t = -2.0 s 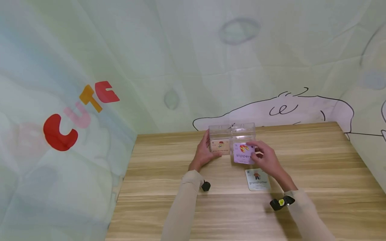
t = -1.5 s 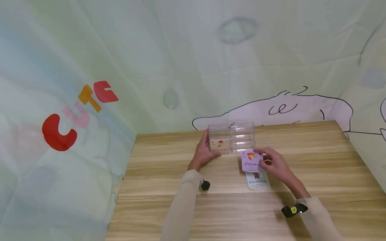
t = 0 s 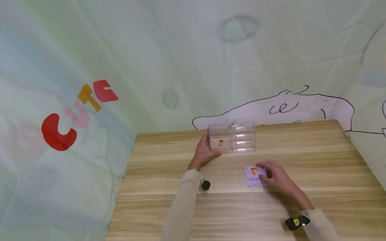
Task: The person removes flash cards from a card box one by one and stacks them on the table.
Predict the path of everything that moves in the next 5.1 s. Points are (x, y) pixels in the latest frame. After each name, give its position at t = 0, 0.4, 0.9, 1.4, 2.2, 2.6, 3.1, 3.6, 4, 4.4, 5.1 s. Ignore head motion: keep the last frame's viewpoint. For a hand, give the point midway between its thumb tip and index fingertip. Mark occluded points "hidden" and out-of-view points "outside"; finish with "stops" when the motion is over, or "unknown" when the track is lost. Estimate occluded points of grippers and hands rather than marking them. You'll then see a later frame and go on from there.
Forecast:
right hand: (249, 170) (249, 171) (249, 171) (249, 171) (249, 171) (250, 167) (245, 162) (239, 158) (233, 157) (226, 154) (220, 150)

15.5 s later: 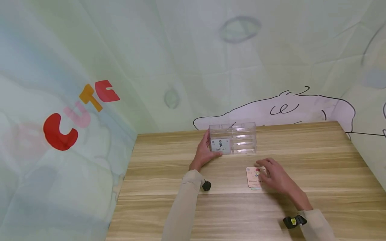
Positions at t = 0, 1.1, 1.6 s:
right hand: (250, 167) (224, 149) (221, 146)

